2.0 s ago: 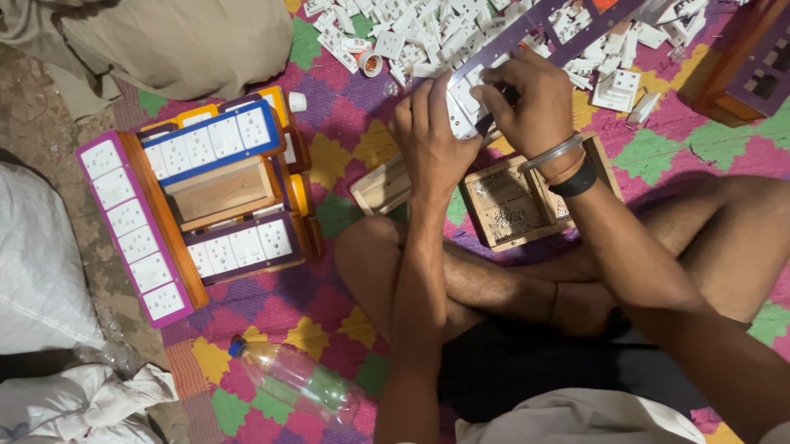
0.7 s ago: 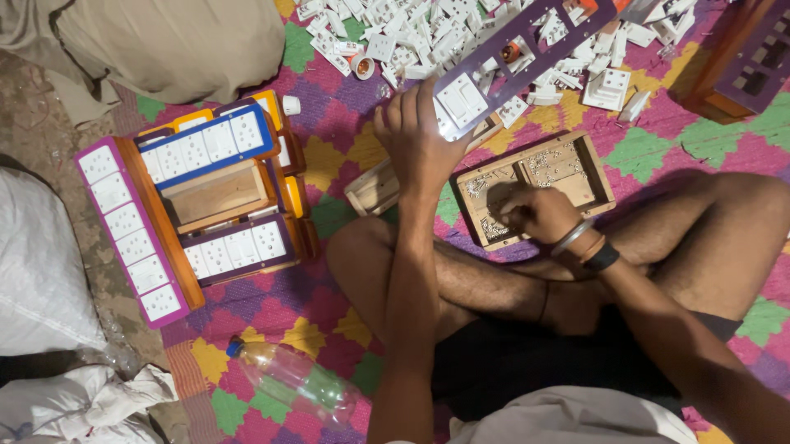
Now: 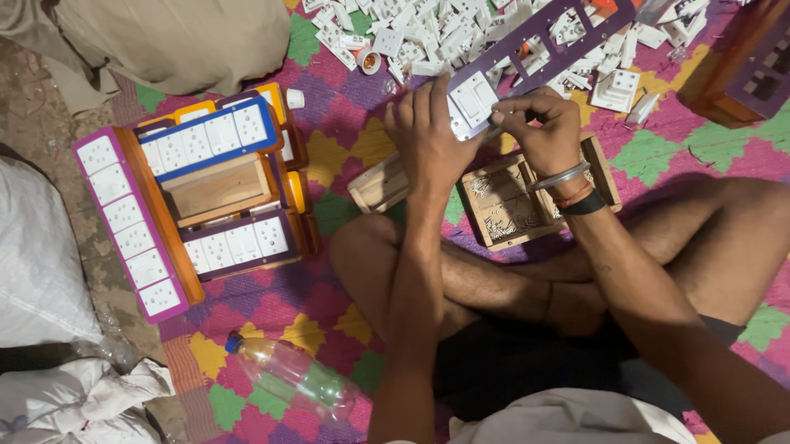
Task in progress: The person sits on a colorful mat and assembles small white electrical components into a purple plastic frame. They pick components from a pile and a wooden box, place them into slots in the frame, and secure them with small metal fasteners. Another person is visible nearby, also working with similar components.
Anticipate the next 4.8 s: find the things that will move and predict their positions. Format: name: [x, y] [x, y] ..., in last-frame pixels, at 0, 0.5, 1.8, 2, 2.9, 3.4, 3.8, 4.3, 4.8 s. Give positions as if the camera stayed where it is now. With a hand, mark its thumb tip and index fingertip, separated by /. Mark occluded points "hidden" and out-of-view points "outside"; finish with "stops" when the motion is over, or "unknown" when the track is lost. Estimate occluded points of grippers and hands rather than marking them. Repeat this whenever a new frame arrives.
purple plastic frame with white switches: [528, 62] [519, 62] [510, 67] [509, 69] [510, 65] [525, 73] [527, 71] [526, 63] [519, 73]
right hand: [497, 119]/[500, 105] [502, 107]/[506, 101] [496, 230]/[497, 190] [494, 224]/[492, 212] [523, 174]/[522, 160] [505, 85]/[504, 78] [490, 79]/[487, 75] [507, 65]/[524, 62] [509, 228]/[524, 222]

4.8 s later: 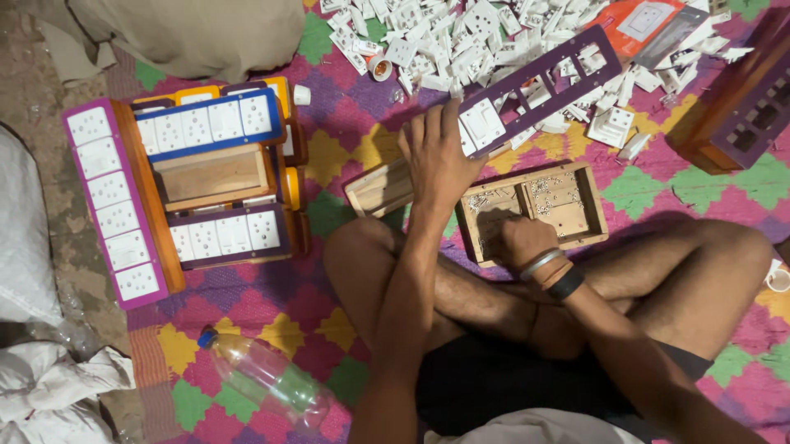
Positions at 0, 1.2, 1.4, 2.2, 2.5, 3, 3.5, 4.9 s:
right hand: [497, 247]/[511, 242] [510, 225]/[503, 228] [508, 217]/[499, 210] [504, 182]/[496, 176] [506, 148]/[504, 154] [492, 145]/[497, 139] [487, 146]/[494, 144] [495, 231]/[502, 215]

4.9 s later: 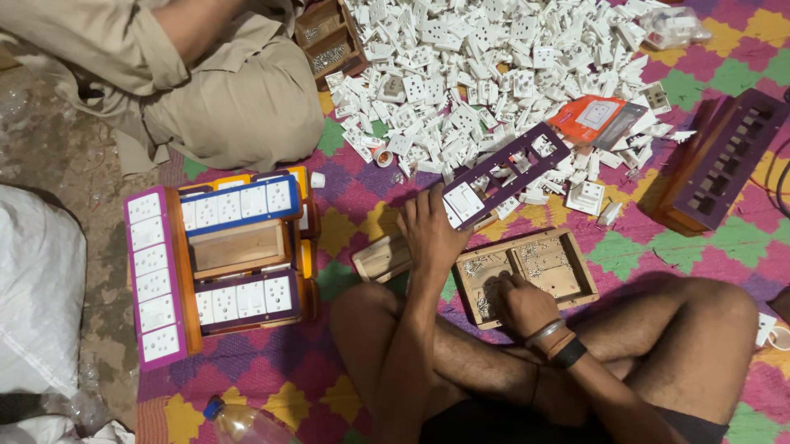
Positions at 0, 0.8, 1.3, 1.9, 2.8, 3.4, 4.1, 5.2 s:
purple plastic frame with white switches: [496, 180] [500, 181] [499, 183] [499, 181] [514, 186] [512, 182] [526, 168] [483, 187]
left hand: [471, 224]/[440, 186] [474, 226]/[442, 184] [474, 227]/[441, 186] [474, 227]/[442, 184] [482, 235]/[454, 188] [485, 229]/[451, 187] [517, 260]/[511, 201] [478, 219]/[471, 188]
right hand: [497, 300]/[502, 285] [503, 306]/[511, 299] [488, 304]/[493, 304] [499, 305]/[500, 295] [477, 198]/[480, 200] [469, 195]/[481, 186] [538, 166]/[528, 179] [540, 172]/[526, 179]

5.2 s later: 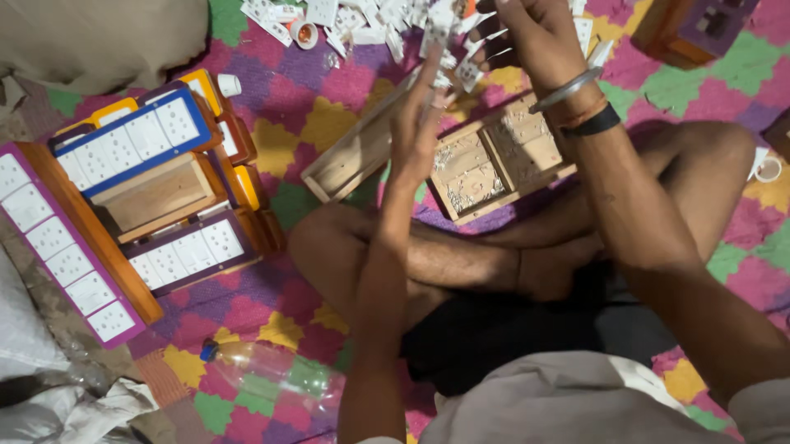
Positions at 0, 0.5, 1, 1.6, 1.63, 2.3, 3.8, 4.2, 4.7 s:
purple plastic frame with white switches: [437, 43] [415, 54] [428, 17] [434, 11] [434, 11] [455, 15] [436, 44] [442, 32] [448, 15]
left hand: [436, 90]/[421, 47] [373, 96]/[398, 79] [371, 88]/[411, 71] [388, 99]/[411, 78] [391, 99]/[416, 76] [403, 100]/[433, 86] [392, 107]/[422, 91] [401, 101]/[424, 88] [410, 88]/[433, 81]
right hand: [510, 4]/[491, 20] [503, 152]/[500, 124] [487, 152]/[486, 144] [500, 148]/[507, 142] [501, 147]/[506, 142] [471, 65]/[467, 66] [504, 98]/[500, 88] [502, 152]/[497, 150] [499, 136]/[505, 137]

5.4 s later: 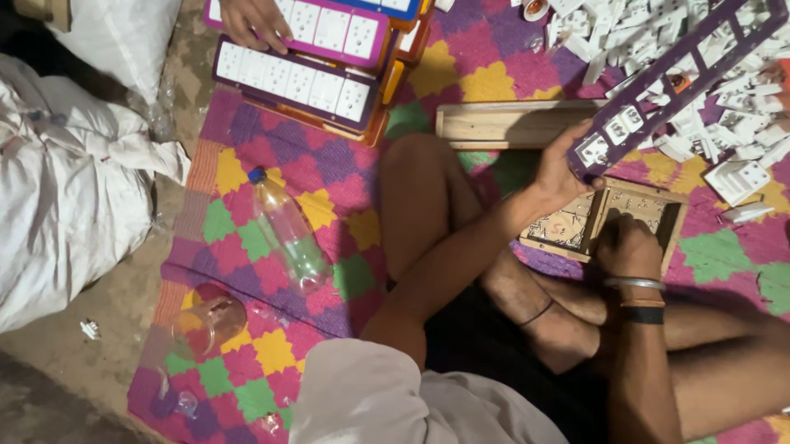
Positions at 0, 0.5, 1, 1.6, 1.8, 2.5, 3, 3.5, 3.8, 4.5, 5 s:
purple plastic frame with white switches: [670, 84] [664, 84] [672, 83] [662, 103] stops

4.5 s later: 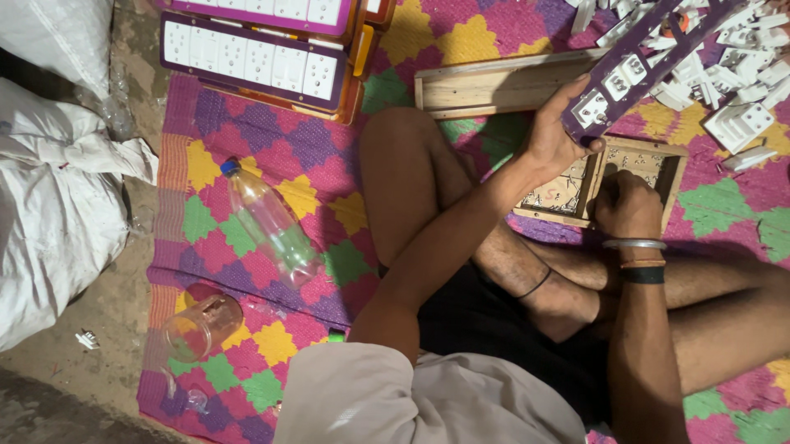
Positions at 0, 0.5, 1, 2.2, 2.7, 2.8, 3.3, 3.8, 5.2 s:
purple plastic frame with white switches: [653, 46] [653, 46] [651, 50] [651, 51] [644, 67] [648, 70] [657, 68] [643, 57] [640, 51]
left hand: [580, 82]/[603, 82] [583, 81]/[607, 83] [582, 81]/[605, 85] [575, 81]/[599, 87] [571, 88]/[595, 88] [573, 87]/[598, 90] [574, 95]/[603, 93] [561, 81]/[600, 85] [556, 79]/[590, 80]
right hand: [601, 188]/[609, 187] [605, 187]/[610, 185] [603, 188]/[610, 186] [603, 188]/[606, 182] [663, 150]/[662, 153] [670, 132]/[669, 132] [663, 102]/[659, 103] [627, 131]/[625, 105] [588, 195]/[599, 196]

